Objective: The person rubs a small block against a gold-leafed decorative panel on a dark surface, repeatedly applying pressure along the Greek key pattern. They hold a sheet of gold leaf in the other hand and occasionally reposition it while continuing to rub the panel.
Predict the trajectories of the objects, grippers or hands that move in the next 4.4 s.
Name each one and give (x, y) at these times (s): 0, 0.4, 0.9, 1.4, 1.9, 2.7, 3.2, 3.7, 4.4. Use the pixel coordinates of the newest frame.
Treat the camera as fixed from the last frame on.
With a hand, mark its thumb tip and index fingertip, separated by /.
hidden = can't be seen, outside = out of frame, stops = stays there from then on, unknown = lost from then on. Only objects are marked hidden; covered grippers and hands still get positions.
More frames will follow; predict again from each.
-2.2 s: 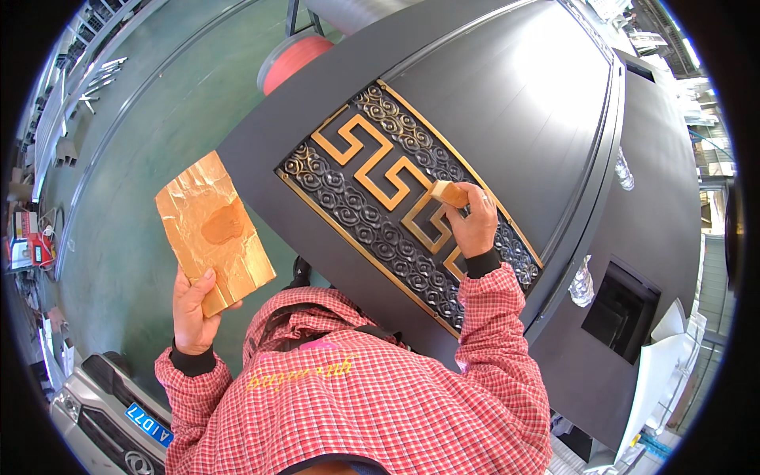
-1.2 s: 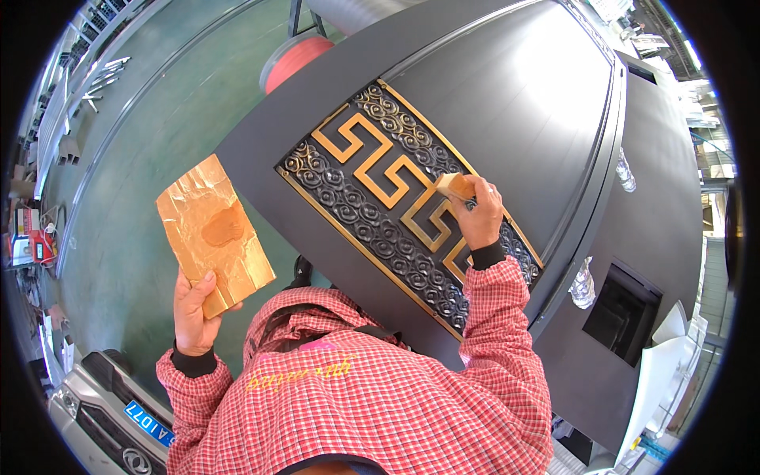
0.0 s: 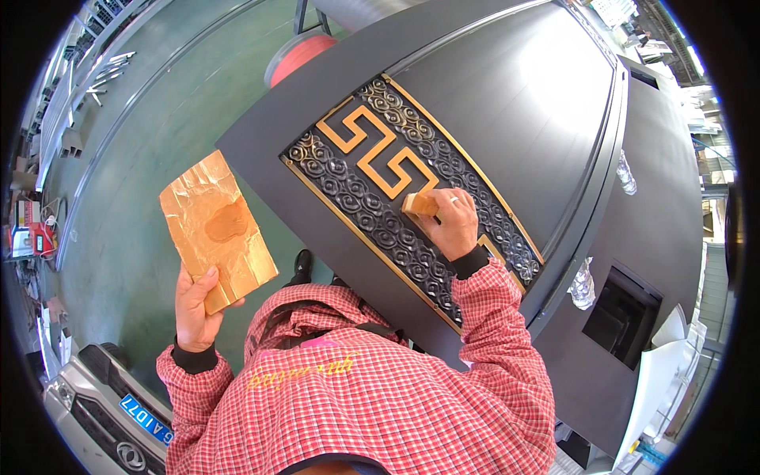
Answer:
gold foil-covered sheet: (218, 232) (220, 239) (246, 248) (258, 273) (239, 259) (240, 252) stops
small sponge block: (420, 205) (421, 208) (445, 230) (309, 288) (458, 238) (427, 208) (440, 211) (446, 213) (438, 222)
left hand: (209, 267)/(205, 240) (213, 275)/(208, 248) (236, 284)/(233, 248) (247, 306)/(250, 263) (227, 295)/(226, 259) (231, 287)/(227, 256) stops
right hand: (425, 213)/(429, 196) (426, 212)/(432, 196) (433, 243)/(457, 221) (318, 298)/(306, 281) (442, 246)/(466, 233) (425, 216)/(436, 200) (431, 220)/(444, 205) (438, 225)/(452, 209) (439, 228)/(453, 213)

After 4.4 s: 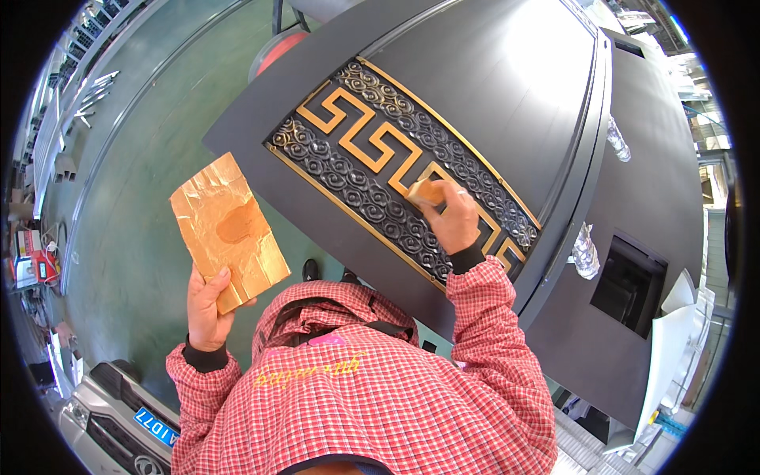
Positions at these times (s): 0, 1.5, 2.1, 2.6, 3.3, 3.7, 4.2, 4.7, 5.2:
small sponge block: (425, 194) (449, 197) (457, 186) (447, 182) (435, 176) (434, 175) (441, 165) (451, 156) (452, 153)
right hand: (427, 200)/(439, 183) (446, 205)/(458, 190) (451, 197)/(462, 180) (449, 191)/(456, 174) (442, 182)/(444, 164) (441, 177)/(445, 159) (443, 172)/(448, 154) (447, 167)/(454, 150) (450, 164)/(458, 146)

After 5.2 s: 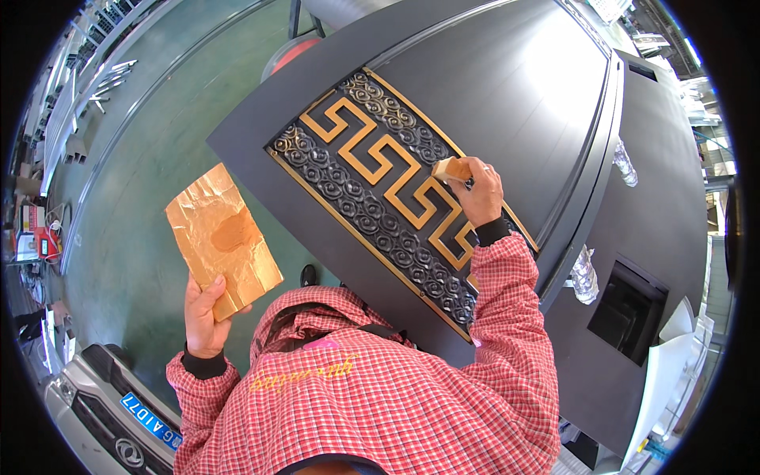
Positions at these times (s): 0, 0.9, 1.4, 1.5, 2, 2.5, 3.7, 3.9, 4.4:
gold foil-covered sheet: (223, 241) (225, 248) (232, 254) (233, 255) (269, 256) (267, 276) (238, 277) (240, 274) (240, 268)
small sponge block: (452, 170) (415, 201) (415, 193) (431, 186) (429, 234) (312, 298) (457, 174) (457, 175) (461, 190)
left hand: (218, 277)/(212, 250) (219, 283)/(213, 256) (226, 288)/(220, 261) (228, 289)/(222, 262) (261, 292)/(254, 254) (258, 310)/(257, 271) (236, 312)/(229, 286) (238, 309)/(230, 283) (238, 305)/(230, 279)
right hand: (450, 180)/(459, 163) (421, 208)/(420, 188) (419, 200)/(420, 181) (431, 197)/(439, 176) (415, 252)/(435, 218) (322, 307)/(307, 289) (453, 183)/(463, 166) (453, 185)/(462, 168) (461, 196)/(470, 179)

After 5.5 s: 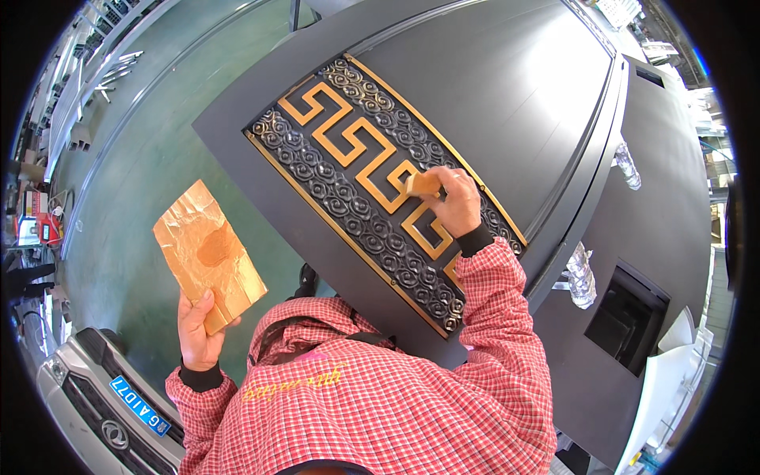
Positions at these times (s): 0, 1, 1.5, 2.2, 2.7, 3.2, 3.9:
gold foil-covered sheet: (210, 256) (215, 255) (216, 261) (220, 268) (232, 270) (238, 285) (215, 272)
small sponge block: (424, 184) (453, 193) (460, 186) (418, 217) (429, 214) (267, 292) (454, 239)
left hand: (205, 292)/(201, 266) (208, 291)/(205, 264) (211, 296)/(206, 270) (216, 302)/(210, 276) (227, 302)/(220, 270) (235, 317)/(230, 278) (210, 303)/(207, 275)
right hand: (425, 192)/(430, 174) (446, 204)/(456, 189) (453, 196)/(465, 183) (422, 222)/(430, 206) (424, 225)/(439, 205) (284, 300)/(265, 282) (446, 246)/(462, 229)

